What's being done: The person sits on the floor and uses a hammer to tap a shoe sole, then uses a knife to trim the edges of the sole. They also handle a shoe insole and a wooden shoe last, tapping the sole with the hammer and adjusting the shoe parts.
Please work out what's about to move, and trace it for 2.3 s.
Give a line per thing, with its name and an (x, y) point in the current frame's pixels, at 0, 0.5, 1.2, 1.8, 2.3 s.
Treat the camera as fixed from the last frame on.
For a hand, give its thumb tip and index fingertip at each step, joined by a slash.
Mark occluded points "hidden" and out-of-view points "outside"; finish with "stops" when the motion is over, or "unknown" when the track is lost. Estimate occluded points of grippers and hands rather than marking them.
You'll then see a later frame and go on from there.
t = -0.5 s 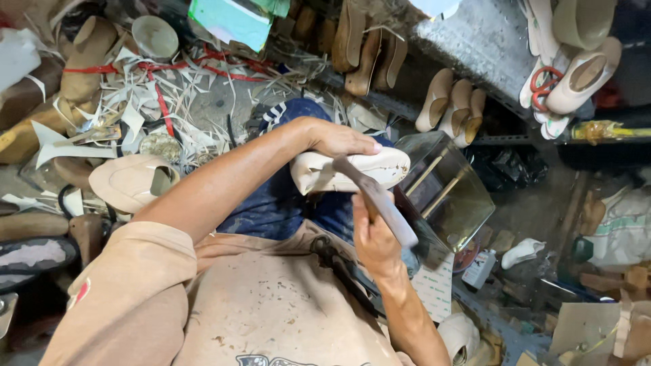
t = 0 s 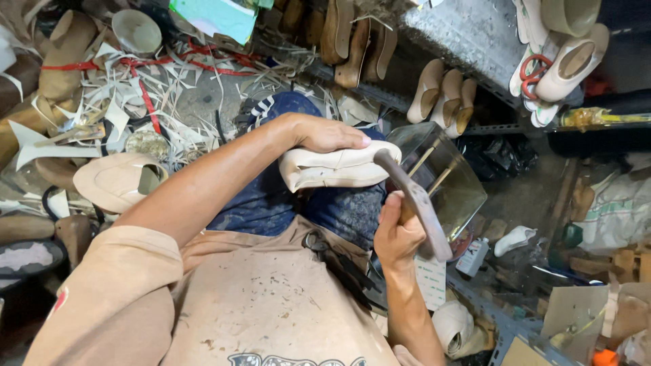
cream shoe on wooden last: (339, 167) (346, 197) (346, 182) (343, 187) (349, 180)
metal cobbler's hammer: (414, 201) (452, 215) (436, 205) (406, 182) (379, 238)
left hand: (368, 143)/(369, 151) (345, 212)/(366, 187) (340, 209)/(345, 160) (343, 213)/(345, 166) (341, 203)/(340, 161)
right hand: (396, 192)/(378, 216) (431, 214)/(427, 213) (418, 208)/(408, 204) (395, 185)/(398, 203) (365, 231)/(362, 221)

